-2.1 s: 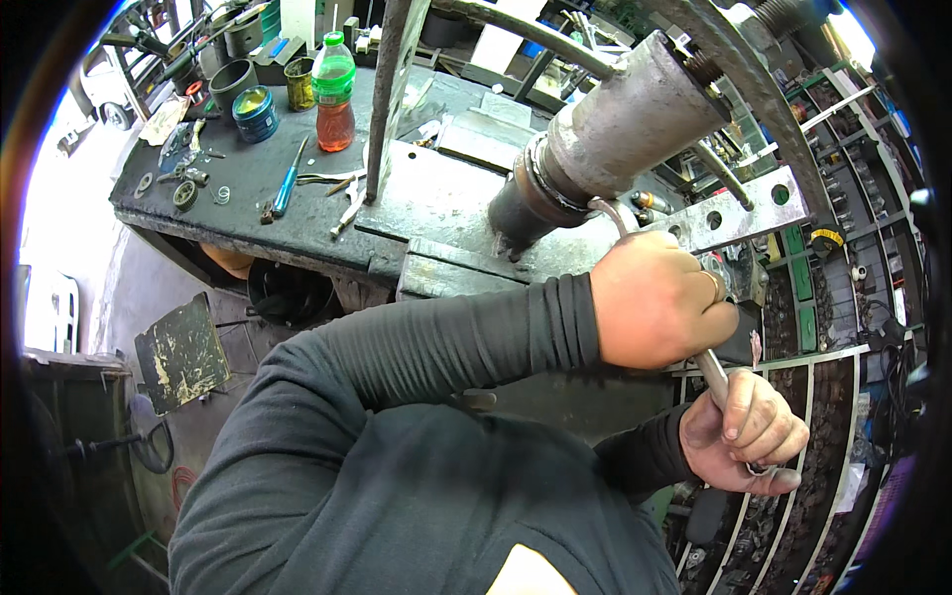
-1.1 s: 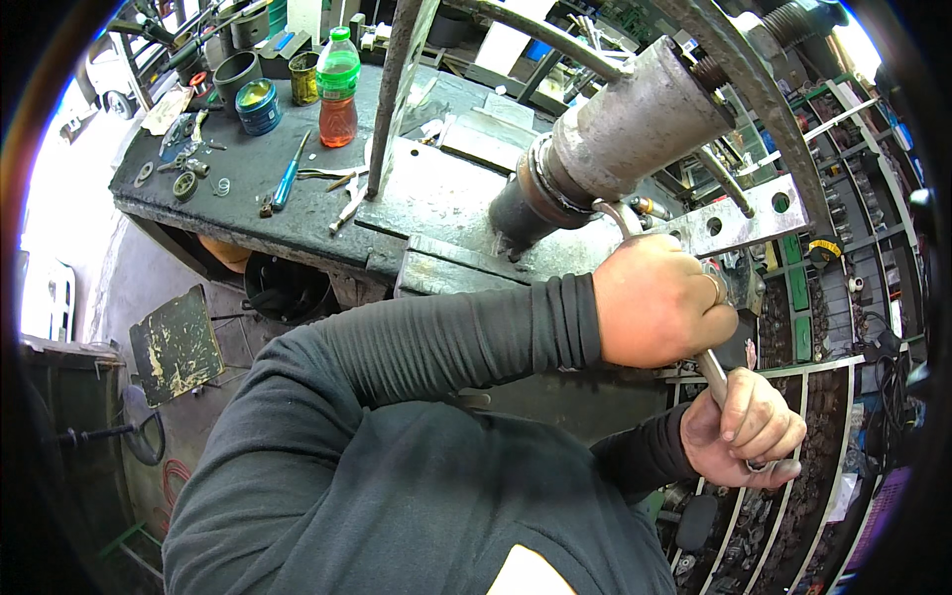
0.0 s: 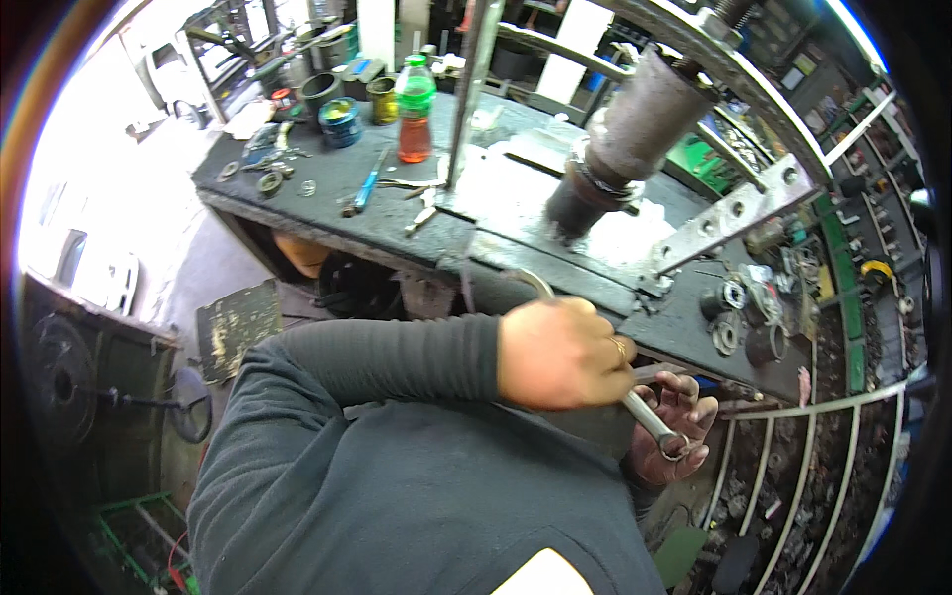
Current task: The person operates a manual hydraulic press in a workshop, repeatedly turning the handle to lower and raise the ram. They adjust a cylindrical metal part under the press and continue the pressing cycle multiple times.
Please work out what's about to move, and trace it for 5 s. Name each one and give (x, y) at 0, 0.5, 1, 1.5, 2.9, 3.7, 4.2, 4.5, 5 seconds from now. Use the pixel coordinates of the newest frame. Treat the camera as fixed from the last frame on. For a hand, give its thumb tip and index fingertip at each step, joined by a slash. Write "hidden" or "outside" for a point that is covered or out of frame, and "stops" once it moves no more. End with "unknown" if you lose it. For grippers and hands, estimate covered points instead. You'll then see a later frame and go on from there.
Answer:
silver combination wrench: (602, 364) (334, 220) (262, 164) stops
bent steel lever bar: hidden hidden (380, 167) (489, 247) (763, 65) (741, 28) (764, 23) (768, 19) (737, 6)
threaded press screw with eye: (729, 12) (729, 12) (729, 12) (729, 12) (712, 27) (697, 22) (720, 10) (729, 4) (701, 16)
left hand: (588, 387)/(608, 372) (335, 242)/(329, 244) (342, 167)/(348, 152) (327, 223)/(321, 224) (483, 96)/(483, 73) (473, 101)/(476, 64) (479, 89)/(482, 72) (478, 89)/(479, 64) (488, 89)/(490, 62)
right hand: (705, 455)/(688, 421) (600, 413)/(591, 386) (445, 332)/(494, 286) (464, 304)/(497, 278) (792, 93)/(796, 86) (776, 54)/(781, 41) (818, 79)/(827, 73) (824, 80)/(842, 89) (808, 29)/(819, 34)

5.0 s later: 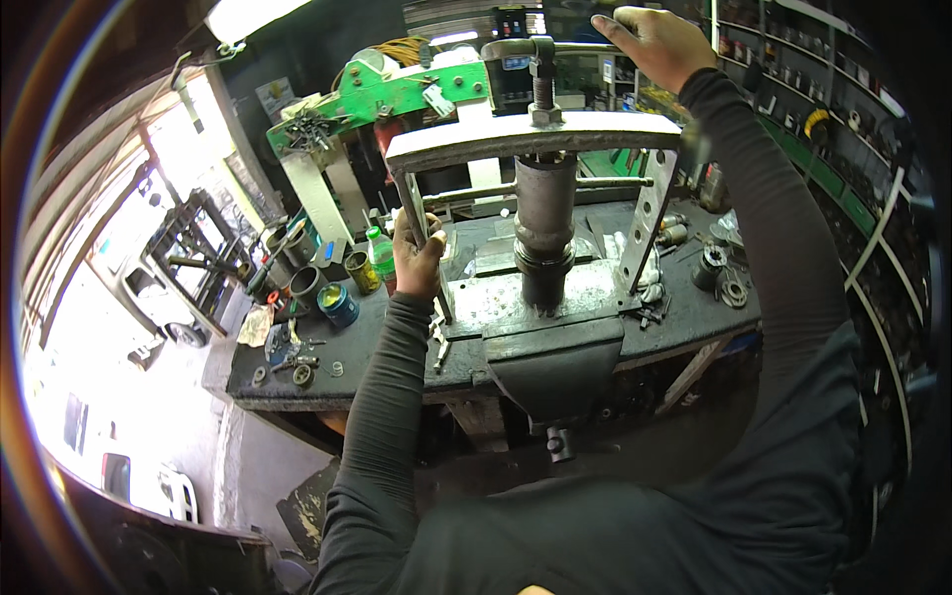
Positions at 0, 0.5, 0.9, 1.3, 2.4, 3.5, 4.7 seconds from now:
bent steel lever bar: (562, 49) (566, 54) (598, 72) (571, 66) (568, 48) (548, 42) (531, 48)
threaded press screw with eye: (543, 86) (541, 101) (565, 103) (535, 96) (543, 81) (557, 78) (547, 87)
left hand: (442, 233)/(433, 212) (439, 236)/(432, 217) (438, 250)/(432, 232) (438, 240)/(427, 221) (441, 230)/(433, 209) stops
right hand: (610, 28)/(622, 17) (598, 24)/(611, 17) outside (617, 95)/(614, 118) (621, 88)/(632, 68) outside/(609, 4) outside

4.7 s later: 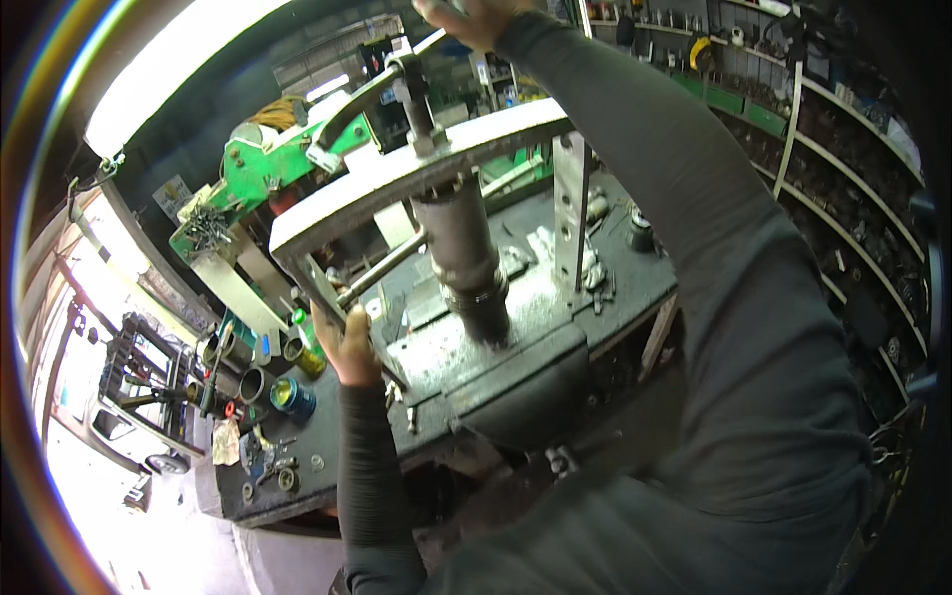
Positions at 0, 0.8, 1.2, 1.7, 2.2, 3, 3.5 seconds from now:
bent steel lever bar: (390, 71) (394, 91) (387, 100) (363, 112) (360, 99) (377, 83) (395, 64)
threaded press screw with eye: (416, 107) (418, 122) (408, 139) (390, 160) (395, 142) (438, 94) (446, 62)
steel cylinder with cross rod: (457, 235) (459, 237) (460, 239) (454, 256) (456, 249) (462, 230) (466, 221)
left hand: (355, 302)/(335, 274) (363, 315)/(339, 289) (361, 318)/(334, 292) (355, 327)/(332, 306) (355, 321)/(332, 301) (365, 302)/(350, 282) (369, 276)/(356, 255)
right hand: (412, 0)/outside (375, 13)/(389, 51) outside/(371, 49) (320, 44)/(297, 90) (289, 63)/(256, 124) (271, 172)/(272, 128) (258, 170)/(295, 141)

